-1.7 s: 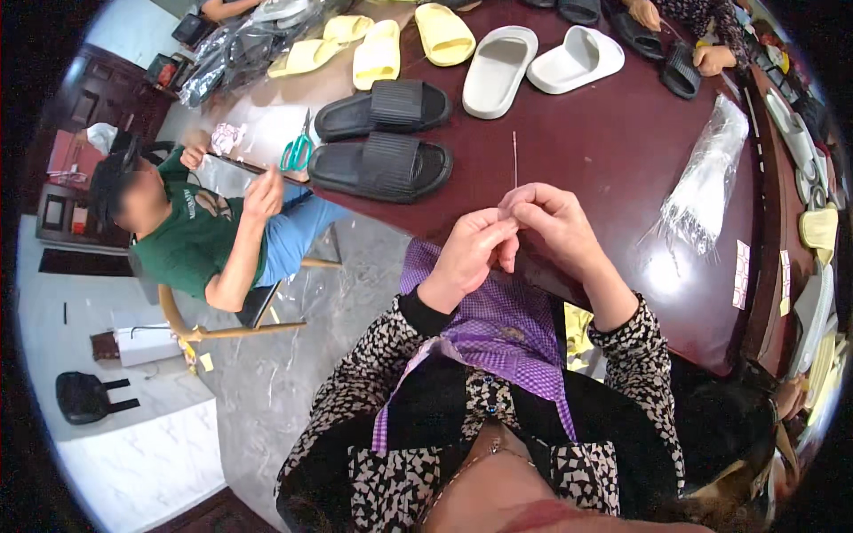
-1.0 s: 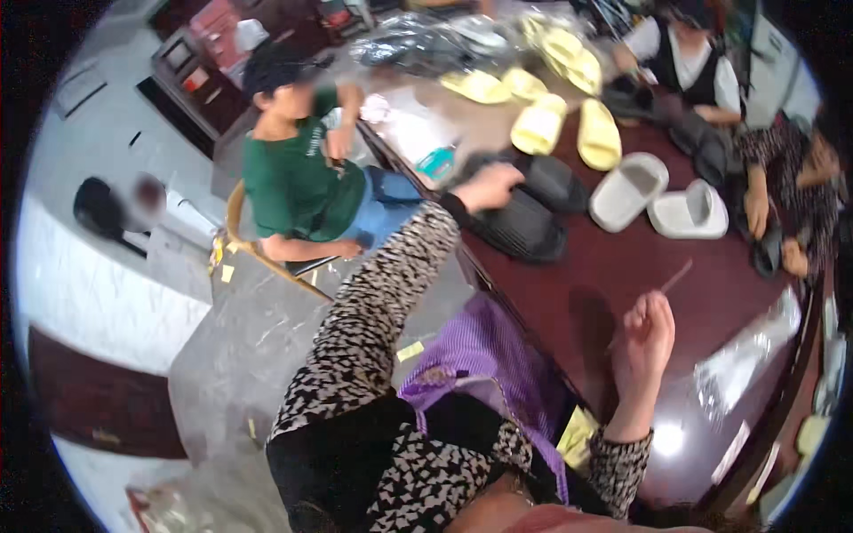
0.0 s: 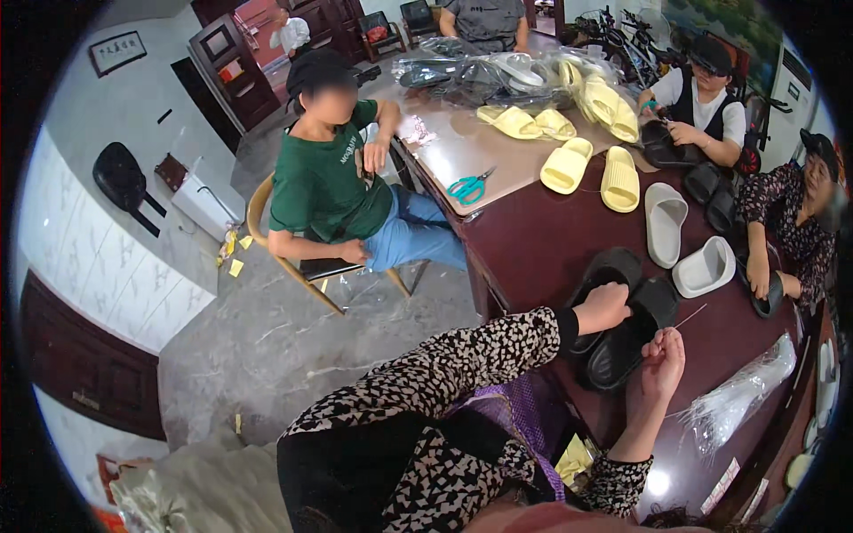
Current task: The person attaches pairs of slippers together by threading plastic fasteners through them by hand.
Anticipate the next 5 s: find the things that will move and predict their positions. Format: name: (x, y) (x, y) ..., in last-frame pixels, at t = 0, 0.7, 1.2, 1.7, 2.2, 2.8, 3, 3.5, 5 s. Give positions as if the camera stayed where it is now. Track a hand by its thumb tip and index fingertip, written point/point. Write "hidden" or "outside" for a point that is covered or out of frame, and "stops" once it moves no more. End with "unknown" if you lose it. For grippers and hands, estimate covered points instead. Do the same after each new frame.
black slipper: (604, 280) (597, 289) (597, 289) (597, 289) (597, 289) (597, 289) (597, 289) (600, 286) (580, 328)
thin clear plastic fastener: (678, 325) (706, 316) (665, 339) (634, 355) (638, 333) (669, 298) (676, 271) (618, 240) (649, 283)
left hand: (626, 311)/(618, 301) (631, 347)/(634, 350) (577, 369)/(581, 364) (581, 379)/(580, 377) (613, 330)/(608, 328) (613, 317)/(610, 315) (612, 310)/(611, 308) (611, 307)/(608, 304) (646, 276)/(644, 281)
right hand: (672, 330)/(667, 330) (700, 321)/(692, 318) (668, 336)/(662, 337) (631, 368)/(631, 370) (656, 334)/(658, 330) (672, 298)/(675, 301) (679, 268)/(676, 268) (619, 245)/(620, 247) (650, 294)/(648, 292)

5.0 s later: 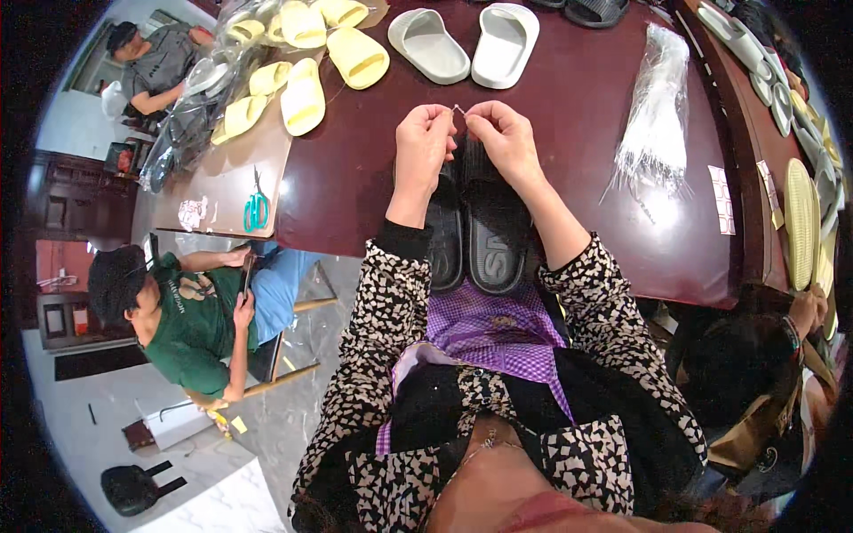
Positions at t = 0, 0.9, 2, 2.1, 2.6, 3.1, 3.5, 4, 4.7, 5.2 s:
black slipper: (441, 213) (441, 213) (441, 213) (441, 213) (441, 213) (427, 196) (588, 134) (676, 124) (774, 128) hidden
black slipper: (494, 211) (494, 211) (494, 211) (494, 211) (494, 211) (497, 171) (628, 102) (709, 115) (801, 152) hidden
thin clear plastic fastener: (460, 111) (454, 114) (461, 123) (465, 123) (448, 123) (474, 111) hidden hidden hidden hidden
left hand: (449, 110)/(452, 115) (447, 111)/(448, 113) (455, 121)/(457, 123) (459, 123)/(462, 124) (363, 155)/(360, 146) (384, 184)/(384, 177) (379, 190)/(383, 182) (382, 186)/(385, 179) (379, 190)/(381, 182) (534, 204)/(532, 194)
right hand: (471, 119)/(468, 118) (466, 124)/(464, 119) (468, 123)/(470, 121) (467, 125)/(469, 122) (508, 189)/(509, 182) (454, 177)/(475, 176) (623, 109)/(639, 116) (694, 119)/(696, 119) (625, 180)/(617, 171) (611, 199)/(609, 192)

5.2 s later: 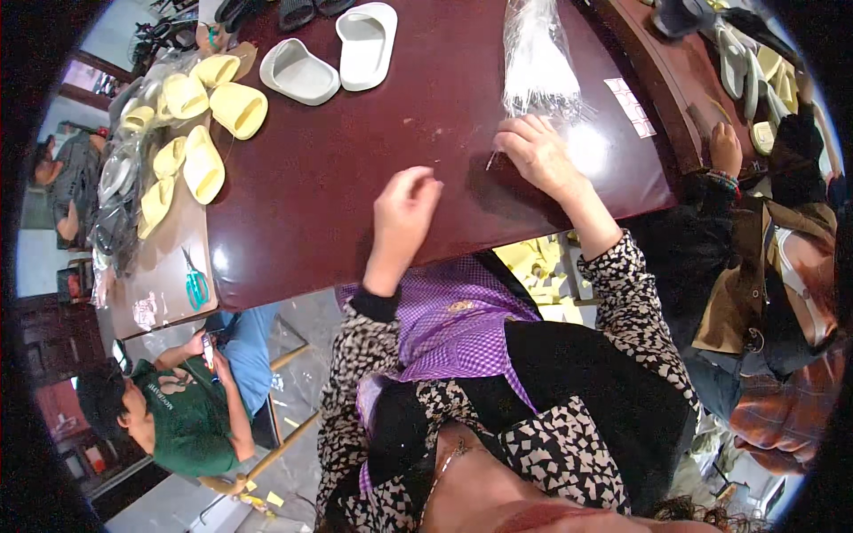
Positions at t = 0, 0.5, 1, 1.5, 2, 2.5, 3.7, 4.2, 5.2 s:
thin clear plastic fastener: (493, 157) (483, 156) (448, 188) (341, 207) (352, 253) (453, 39) (449, 70) stops
left hand: (432, 183)/(427, 175) (478, 165)/(476, 160) (396, 243)/(399, 227) (304, 325)/(300, 307) (317, 300)/(316, 288) (361, 248)/(360, 231) (352, 63)/(321, 70) (346, 34)/(308, 46) (316, 44)/(308, 46)
right hand: (508, 149)/(503, 143) (503, 152)/(494, 143) (521, 107)/(514, 100) (473, 130)/(446, 114) (384, 215)/(366, 212) (447, 79)/(437, 78) (454, 96)/(444, 98) stops

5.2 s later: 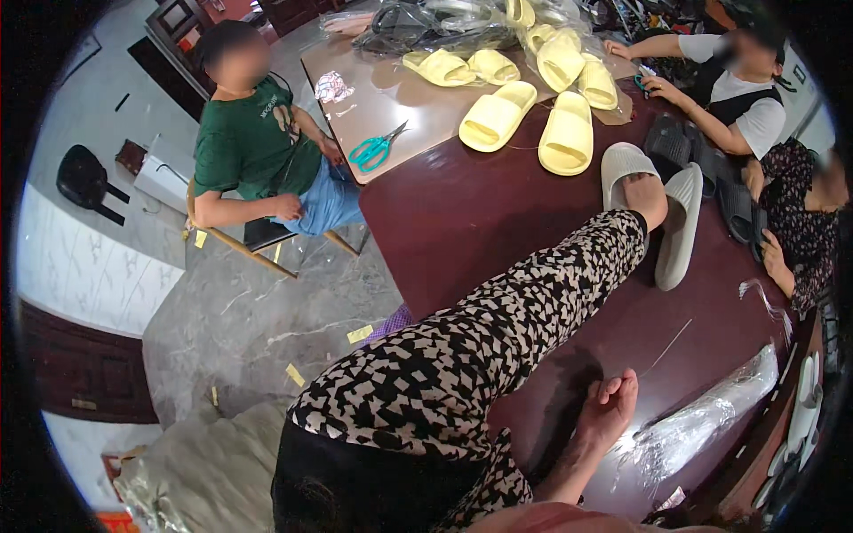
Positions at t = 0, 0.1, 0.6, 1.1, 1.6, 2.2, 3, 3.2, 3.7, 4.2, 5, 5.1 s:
light grey slipper: (628, 187) (622, 187) (567, 226) (510, 251) (506, 251) (504, 257) (497, 253) (499, 248) (452, 252) stops
light grey slipper: (678, 227) (680, 215) (634, 250) (583, 258) (582, 243) (616, 254) (593, 255) (581, 257) (530, 316) stops
thin clear plastic fastener: (661, 357) (661, 356) (687, 358) (660, 312) (634, 273) hidden hidden hidden (629, 305) (549, 319) hidden hidden
left hand: (655, 191)/(650, 181) (650, 189)/(647, 182) (600, 220)/(596, 216) (548, 257)/(536, 245) (514, 277)/(514, 261) (513, 282)/(513, 275) (493, 272)/(500, 257) (493, 272)/(504, 259) (469, 276)/(477, 259) (516, 333)/(536, 317) (547, 352)/(552, 351) (545, 343)/(549, 342)
right hand: (634, 379)/(629, 370) (633, 377)/(627, 368) (650, 376)/(647, 364) (678, 384)/(680, 370) (644, 307)/(644, 299) (634, 298)/(651, 289) (619, 248)/(625, 242) (607, 255)/(612, 250) (586, 291)/(584, 275) (533, 318)/(535, 304) (648, 443)/(658, 408) (656, 479)/(670, 447)

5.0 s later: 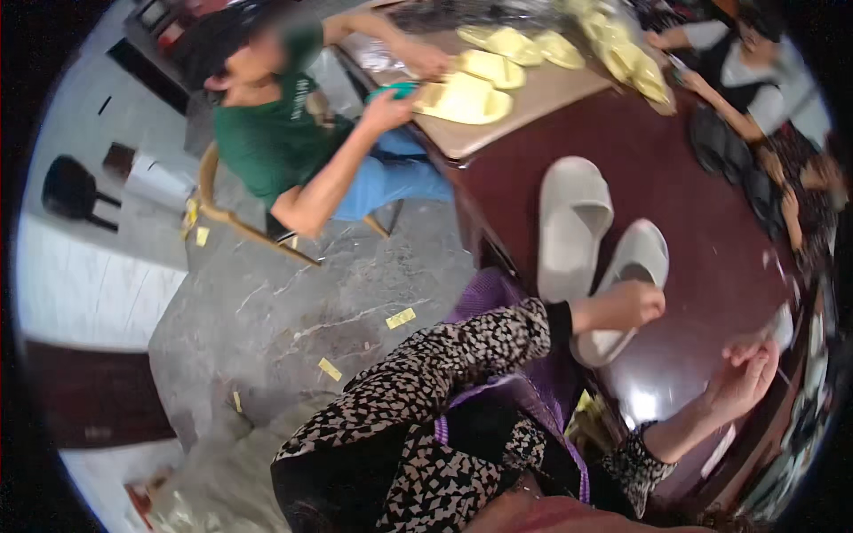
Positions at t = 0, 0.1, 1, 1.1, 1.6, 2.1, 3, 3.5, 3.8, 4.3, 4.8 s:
light grey slipper: (572, 229) (572, 229) (572, 229) (572, 229) (572, 229) (572, 229) (569, 224) (577, 245) (599, 261) stops
thin clear plastic fastener: hidden hidden hidden hidden (613, 256) (672, 231) (596, 152) (669, 188) (688, 214) (680, 229) (675, 226)
left hand: (657, 312)/(658, 310) (656, 304)/(656, 303) (566, 312)/(568, 310) (569, 305)/(570, 304) (591, 265)/(590, 261) (589, 252)/(591, 247) (590, 225)/(592, 223) (586, 247)/(596, 233) (617, 251)/(619, 244) (664, 234)/(662, 234) (669, 219)/(670, 221)
right hand: (762, 358)/(763, 334) (773, 377)/(776, 355) (627, 289)/(633, 289) (629, 289)/(636, 291) (673, 294)/(675, 283) (662, 225)/(666, 231) (600, 169)/(600, 167) (666, 200)/(665, 200) (681, 228)/(680, 226) (674, 237)/(673, 233) (673, 238)/(672, 234)

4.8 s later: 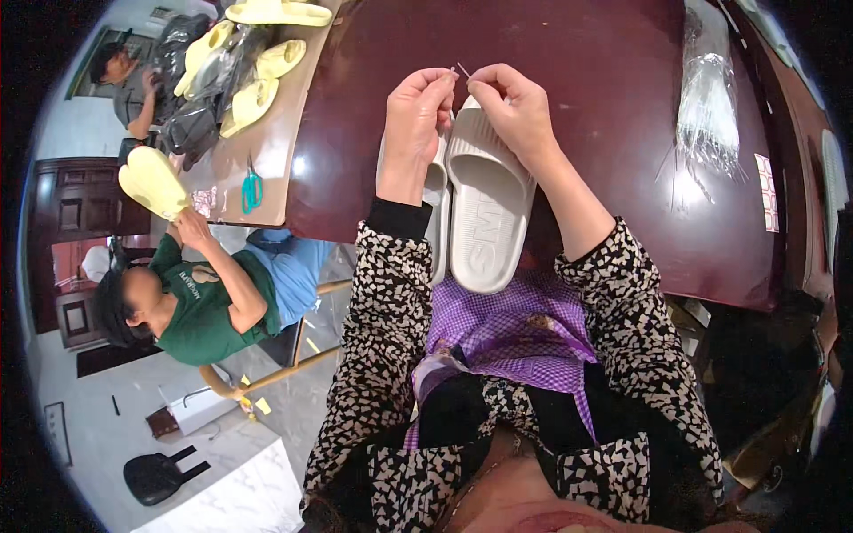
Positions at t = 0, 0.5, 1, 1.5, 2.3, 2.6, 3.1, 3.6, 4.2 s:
light grey slipper: (429, 200) (429, 200) (429, 200) (429, 200) (429, 200) (429, 200) (429, 200) (428, 174) hidden
light grey slipper: (488, 197) (488, 197) (488, 197) (488, 197) (488, 197) (488, 197) (488, 197) (501, 163) hidden
thin clear plastic fastener: (464, 72) (461, 77) (463, 82) (473, 86) (472, 95) (476, 78) hidden hidden hidden
left hand: (449, 76)/(453, 76) (451, 77)/(453, 74) (453, 81)/(455, 80) (457, 88)/(462, 87) (465, 89)/(466, 91) (466, 86)/(469, 81) (364, 167)/(360, 155) (377, 163)/(379, 154) (369, 165)/(373, 156)
right hand: (474, 85)/(472, 82) (475, 88)/(474, 84) (477, 89)/(476, 85) (483, 92)/(481, 94) (483, 97)/(482, 97) (486, 86)/(484, 84) (482, 187)/(477, 173) (453, 147)/(477, 153) unknown

